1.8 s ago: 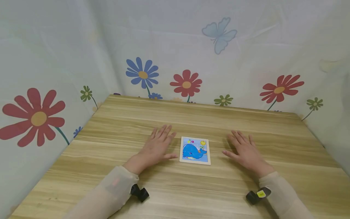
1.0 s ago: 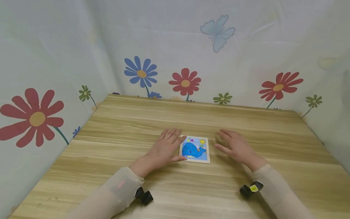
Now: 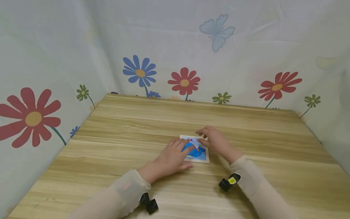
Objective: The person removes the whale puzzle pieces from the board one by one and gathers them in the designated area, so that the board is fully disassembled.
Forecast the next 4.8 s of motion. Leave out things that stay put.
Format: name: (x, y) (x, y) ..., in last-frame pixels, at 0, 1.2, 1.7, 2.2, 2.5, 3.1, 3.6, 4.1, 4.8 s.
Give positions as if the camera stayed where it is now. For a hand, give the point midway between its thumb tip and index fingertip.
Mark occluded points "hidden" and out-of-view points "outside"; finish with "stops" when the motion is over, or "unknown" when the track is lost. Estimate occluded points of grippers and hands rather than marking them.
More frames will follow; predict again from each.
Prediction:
light blue corner puzzle piece: (185, 138) (185, 138) (184, 139) (184, 139) (185, 139) (185, 138) (190, 135) (199, 134) (211, 138)
left hand: (191, 154) (192, 161) (192, 162) unknown
right hand: (193, 136) (183, 139) (183, 139) (184, 139) (184, 138) (184, 133) (188, 131) (197, 129) (208, 132)

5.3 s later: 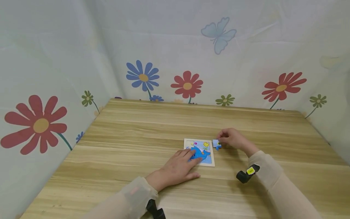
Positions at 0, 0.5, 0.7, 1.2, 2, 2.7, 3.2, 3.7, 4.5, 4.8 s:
right hand: (213, 138) (213, 140) (213, 140) (211, 134) (194, 139) (190, 143) (191, 143) (191, 143) stops

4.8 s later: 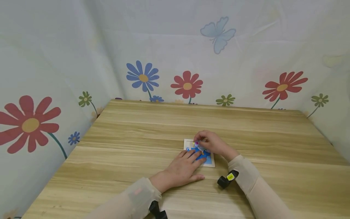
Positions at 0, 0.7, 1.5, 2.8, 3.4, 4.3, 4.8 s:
puzzle piece with pink fish: (198, 144) (198, 142) (207, 135) (226, 145) stops
right hand: (192, 141) (193, 138) (203, 132) (219, 140) (220, 141) (220, 136) (209, 139)

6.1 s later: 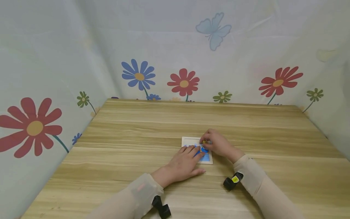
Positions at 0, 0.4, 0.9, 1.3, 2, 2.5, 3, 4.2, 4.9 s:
puzzle piece with yellow sun: (205, 142) (205, 142) (205, 141) (206, 142) (206, 141) (211, 136) (219, 136) (235, 144) (236, 145)
right hand: (198, 143) (198, 143) (198, 139) (199, 138) (200, 135) (206, 131) (213, 132) (227, 138) (228, 140)

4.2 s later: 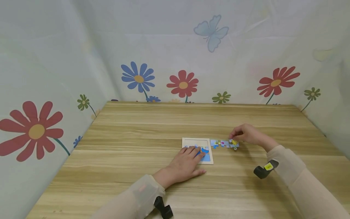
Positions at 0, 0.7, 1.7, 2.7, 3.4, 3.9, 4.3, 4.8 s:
right hand: (226, 138) (228, 140) (227, 138) (214, 140) (200, 146) stops

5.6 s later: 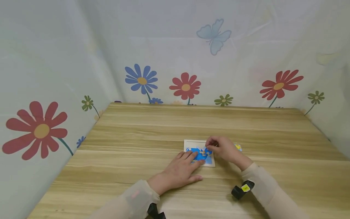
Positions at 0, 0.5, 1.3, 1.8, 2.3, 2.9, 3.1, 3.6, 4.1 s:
blue whale tail puzzle piece: (208, 151) (213, 147) (228, 148) (235, 151) (240, 156) stops
right hand: (203, 146) (209, 142) (222, 143) (229, 146) (234, 151) (235, 152) (234, 152) (235, 152) (233, 146)

